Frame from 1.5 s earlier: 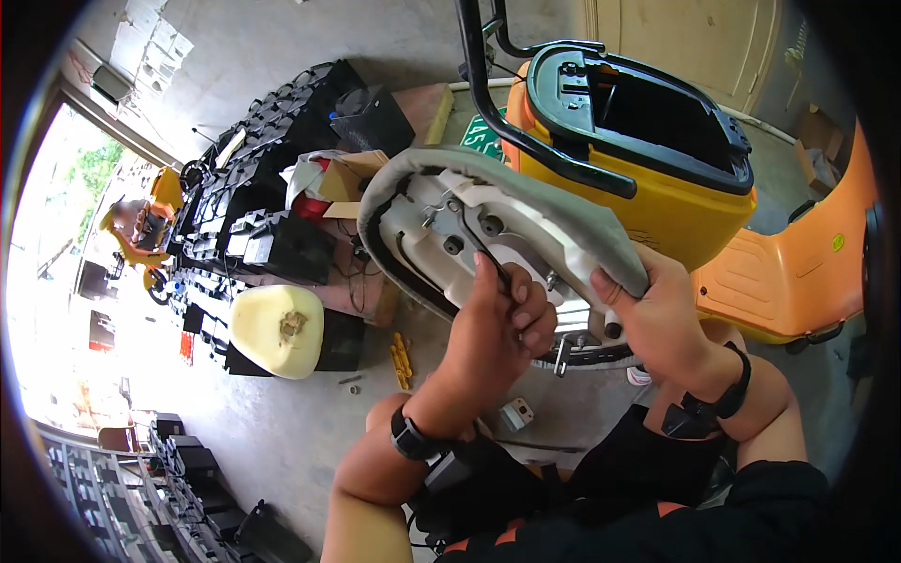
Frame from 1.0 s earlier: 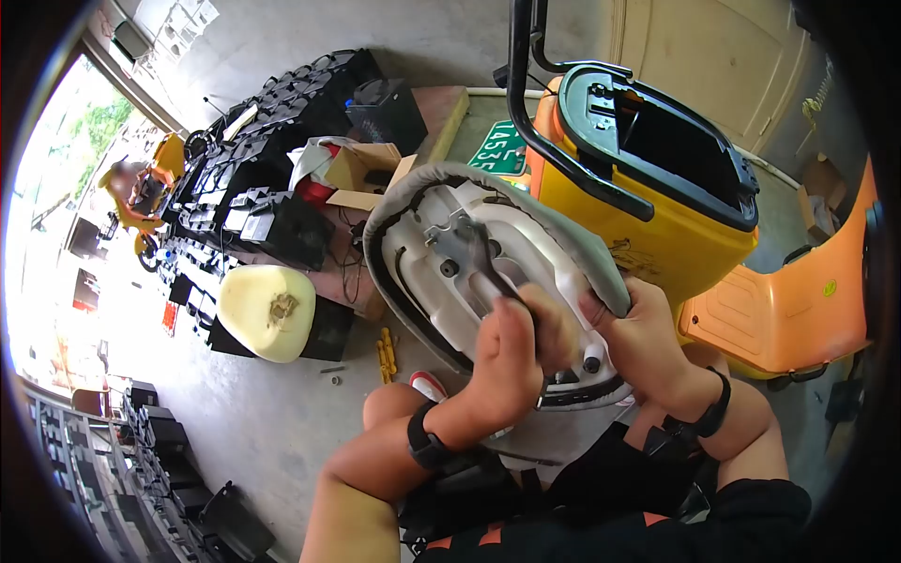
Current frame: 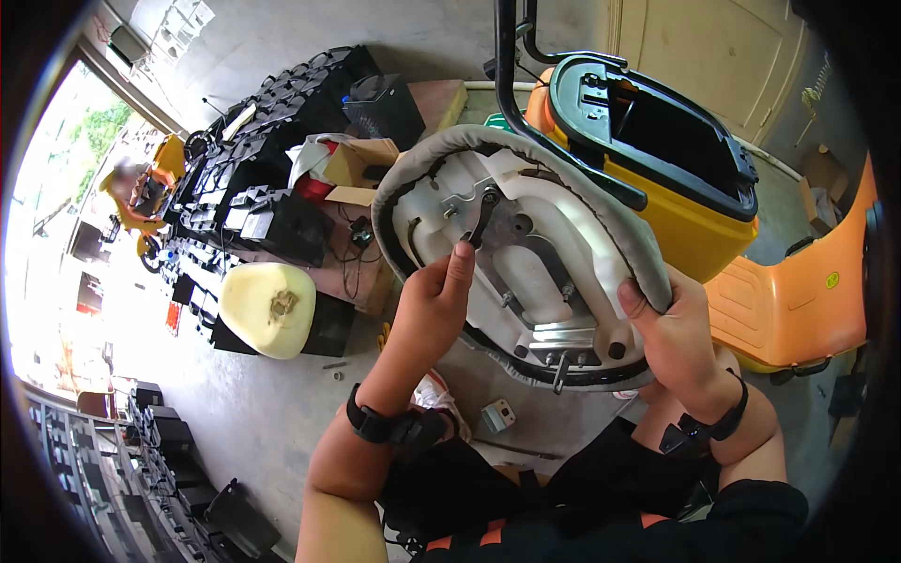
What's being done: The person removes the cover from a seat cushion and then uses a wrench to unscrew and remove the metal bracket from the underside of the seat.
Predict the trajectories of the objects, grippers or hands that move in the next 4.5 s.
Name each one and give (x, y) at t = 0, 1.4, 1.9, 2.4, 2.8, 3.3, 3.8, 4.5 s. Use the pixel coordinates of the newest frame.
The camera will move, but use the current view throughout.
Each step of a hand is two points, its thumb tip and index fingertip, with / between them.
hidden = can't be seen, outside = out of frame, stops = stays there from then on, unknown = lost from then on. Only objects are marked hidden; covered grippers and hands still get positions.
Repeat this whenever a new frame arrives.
grey scooter seat with white base: (522, 258) (488, 260) (484, 260) (490, 296) (480, 280) (486, 285) (522, 272) (521, 268)
dark metal ring wrench: (469, 248) (497, 267) (479, 265) (487, 287) (478, 277) (480, 296) (467, 254) (476, 257)
left hand: (464, 247)/(461, 293) (475, 249)/(509, 300) (467, 256)/(508, 313) (473, 261)/(496, 284) (479, 260)/(506, 299) (480, 281)/(519, 324) (451, 250)/(463, 298) (465, 243)/(477, 299)
right hand: (620, 288)/(615, 274) (582, 297)/(584, 280) (581, 300)/(584, 282) (563, 307)/(563, 286) (563, 299)/(566, 283) (573, 307)/(577, 297) (608, 291)/(608, 276) (608, 288)/(605, 278)

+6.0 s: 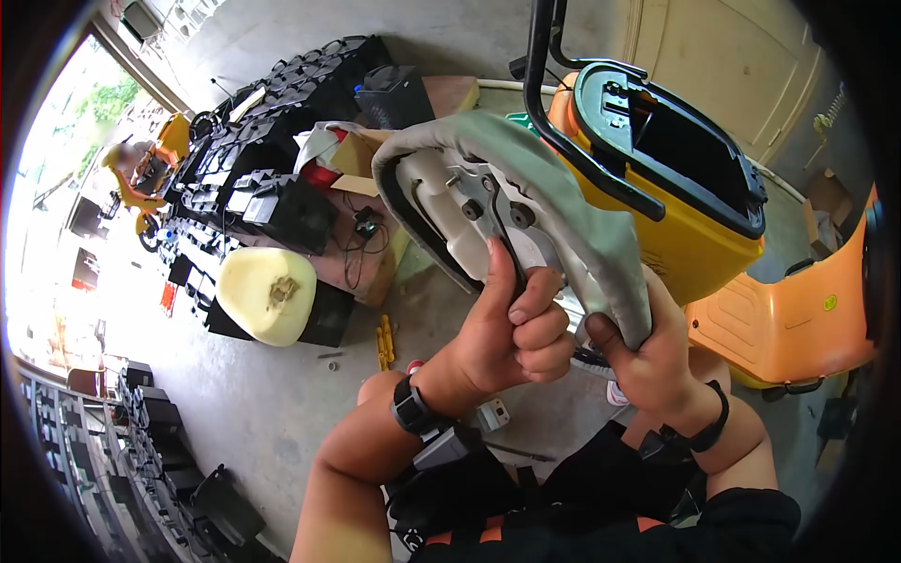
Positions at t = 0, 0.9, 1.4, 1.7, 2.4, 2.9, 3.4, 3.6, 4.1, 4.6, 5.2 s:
grey scooter seat with white base: (514, 236) (532, 244) (528, 261) (541, 265) (547, 260) (550, 261) (559, 265) (561, 265) (539, 274) (536, 270) (553, 283)
dark metal ring wrench: (512, 260) (552, 264) (551, 266) (545, 260) (519, 248) (517, 247) (534, 250) (543, 251) (563, 280) (561, 282) (517, 258)
left hand: (485, 239)/(512, 318) (545, 255)/(565, 334) (540, 253)/(567, 321) (539, 253)/(559, 319) (511, 239)/(497, 292) (511, 233)/(505, 280) (530, 231)/(518, 289) (534, 234)/(527, 294) (541, 260)/(573, 330) (540, 273)/(574, 341) (502, 243)/(527, 282)
right hand: (593, 319)/(605, 272) (598, 325)/(607, 257) (603, 289)/(610, 251) (619, 271)/(620, 240) (631, 280)/(633, 245) (636, 283)/(638, 249) (639, 285)/(638, 252) (640, 286)/(639, 251) (617, 296)/(615, 266) (615, 298)/(617, 259) (626, 293)/(624, 263)

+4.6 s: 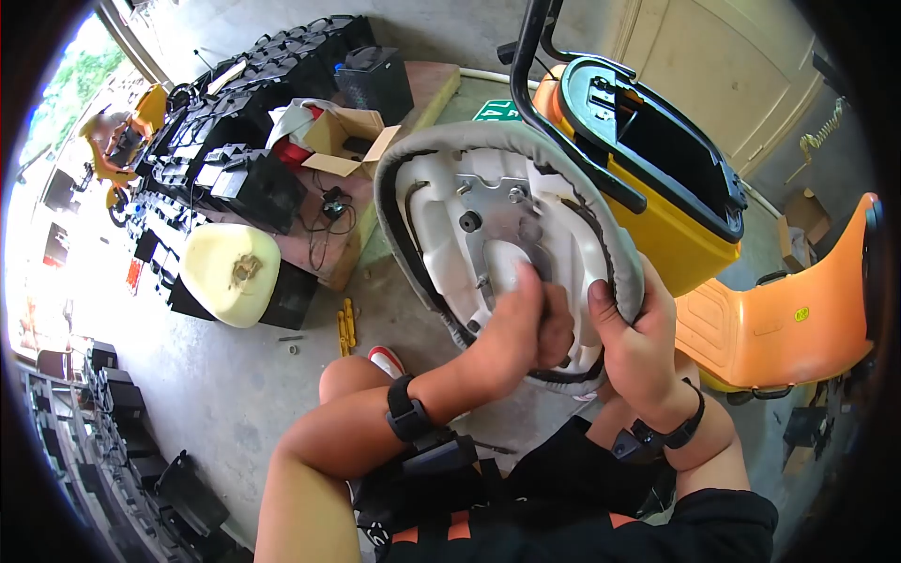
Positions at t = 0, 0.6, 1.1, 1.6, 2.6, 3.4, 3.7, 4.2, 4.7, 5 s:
grey scooter seat with white base: (511, 253) (528, 268) (523, 267) (524, 267) (524, 265) (516, 277) (528, 258) (524, 261) (512, 269) (503, 271)
dark metal ring wrench: (536, 267) (491, 240) (468, 241) (471, 243) (552, 268) (510, 245) (497, 249) (493, 253) (534, 271) (542, 274)
left hand: (515, 257)/(547, 330) (477, 223)/(501, 266) (485, 245)/(469, 243) (493, 248)/(474, 249) (567, 260)/(586, 299) (519, 253)/(520, 266) (486, 266)/(488, 266) (488, 261)/(481, 281) (545, 273)/(555, 312) (565, 278)/(567, 320)
right hand: (593, 287)/(596, 248) (604, 283)/(602, 253) (605, 279)/(603, 248) (607, 280)/(603, 248) (599, 281)/(591, 271) (597, 283)/(591, 256) (609, 282)/(609, 247) (614, 280)/(609, 247) (595, 279)/(589, 253) (586, 287)/(579, 267)

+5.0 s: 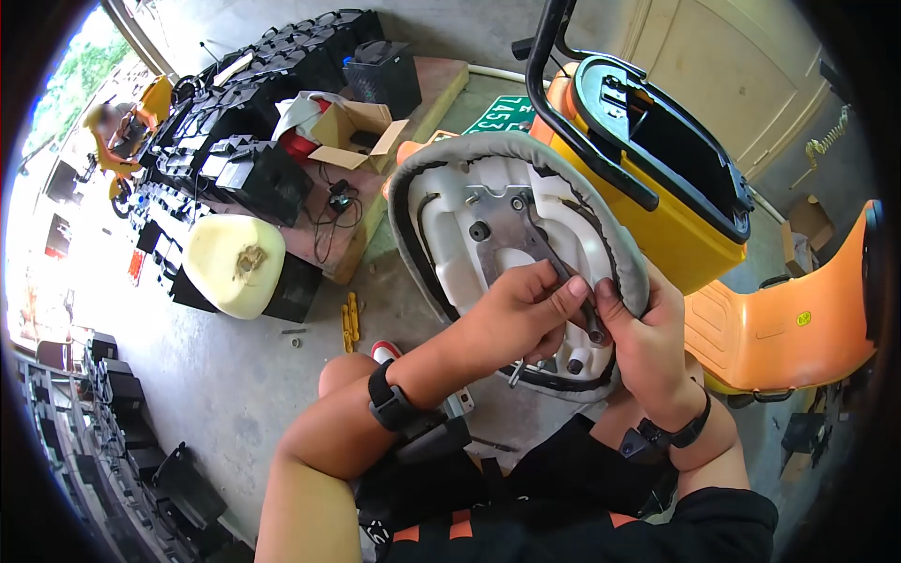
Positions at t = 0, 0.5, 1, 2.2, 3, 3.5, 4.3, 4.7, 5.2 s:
grey scooter seat with white base: (518, 263) (523, 262) (545, 266) (542, 258) (540, 256) (520, 272) (508, 271) (519, 278) (539, 259)
dark metal ring wrench: (556, 267) (563, 271) (543, 259) (503, 239) (552, 260) (557, 277) (549, 279) (548, 265) (524, 251)
left hand: (579, 272)/(580, 315) (595, 294)/(583, 316) (534, 266)/(534, 316) (500, 226)/(502, 277) (537, 245)/(565, 315) (581, 264)/(584, 335) (590, 302)/(584, 316) (579, 298)/(575, 294) (525, 246)/(533, 284)
right hand: (600, 282)/(593, 261) (606, 290)/(595, 265) (620, 277)/(617, 245) (627, 277)/(622, 244) (620, 273)/(615, 247) (598, 291)/(589, 261) (589, 295)/(588, 257) (586, 287)/(584, 253) (618, 267)/(615, 238)

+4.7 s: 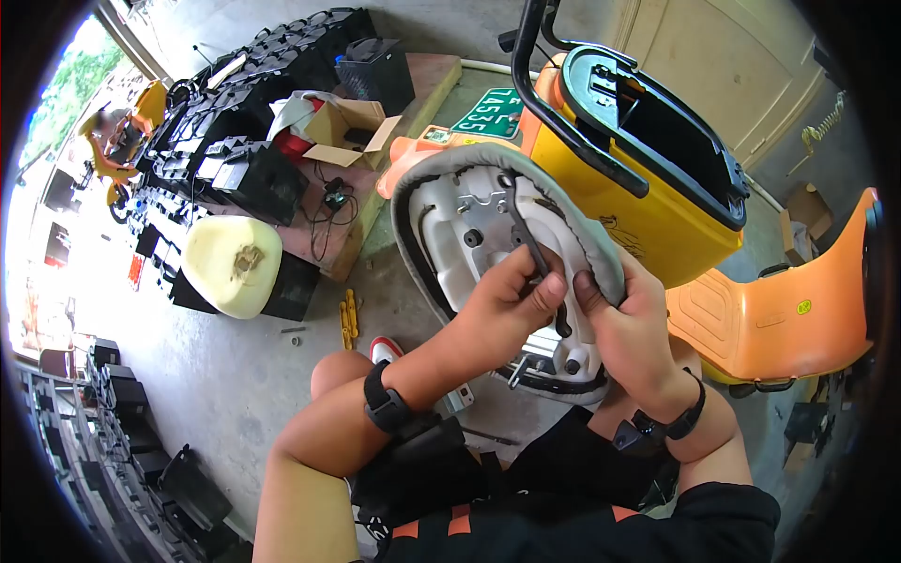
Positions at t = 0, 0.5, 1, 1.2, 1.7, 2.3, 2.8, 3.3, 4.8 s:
grey scooter seat with white base: (508, 269) (527, 249) (527, 248) (527, 249) (521, 249) (501, 262) (506, 257) (532, 247) (509, 260)
dark metal ring wrench: (536, 255) (513, 241) (496, 231) (506, 235) (540, 250) (545, 270) (547, 270) (520, 234) (553, 264)
left hand: (568, 287)/(565, 284) (512, 236)/(523, 275) (493, 222)/(508, 261) (506, 228)/(518, 270) (530, 229)/(580, 291) (572, 279)/(574, 322) (585, 294)/(588, 301) (534, 245)/(538, 279) (585, 276)/(570, 332)
right hand: (576, 276)/(574, 241) (608, 255)/(605, 226) (610, 258)/(607, 228) (609, 258)/(606, 227) (602, 258)/(598, 235) (587, 284)/(581, 251) (592, 281)/(591, 241) (612, 257)/(611, 225) (590, 276)/(586, 238)

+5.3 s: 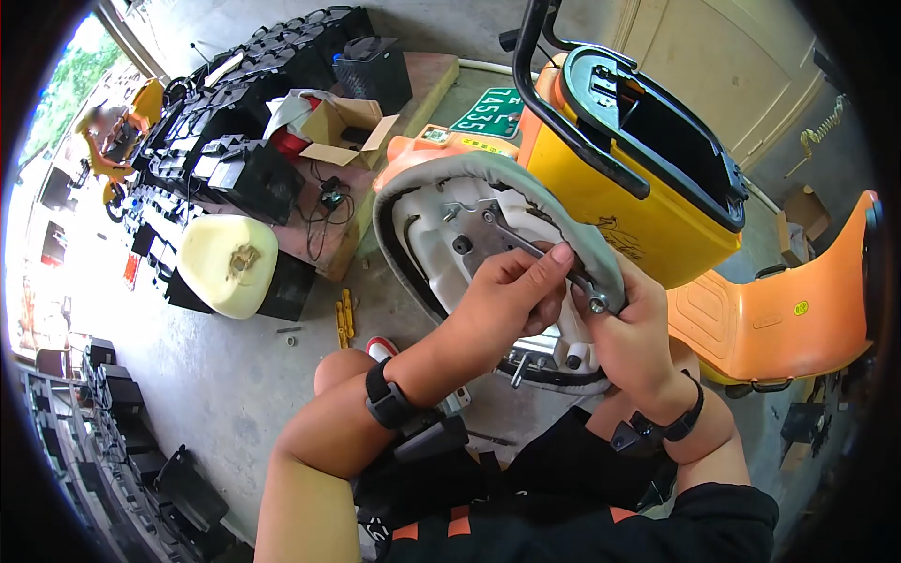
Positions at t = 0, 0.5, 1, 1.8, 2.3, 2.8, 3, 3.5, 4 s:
grey scooter seat with white base: (500, 270) (495, 265) (504, 266) (529, 250) (524, 255) (519, 257) (514, 257) (503, 267) (496, 265)
dark metal ring wrench: (542, 256) (545, 265) (553, 274) (509, 244) (492, 232) (512, 251) (533, 258) (556, 250) (549, 242)
left hand: (555, 246)/(555, 303) (547, 250)/(565, 282) (550, 257)/(567, 283) (520, 237)/(518, 268) (500, 220)/(492, 245) (514, 224)/(533, 271) (520, 226)/(547, 274) (508, 212)/(552, 242) (486, 210)/(536, 231)
right hand: (584, 297)/(572, 242) (579, 284)/(579, 244) (587, 283)/(588, 242) (611, 261)/(610, 228) (607, 265)/(603, 232) (601, 268)/(600, 234) (596, 269)/(593, 238) (580, 284)/(579, 238) (575, 285)/(574, 235)

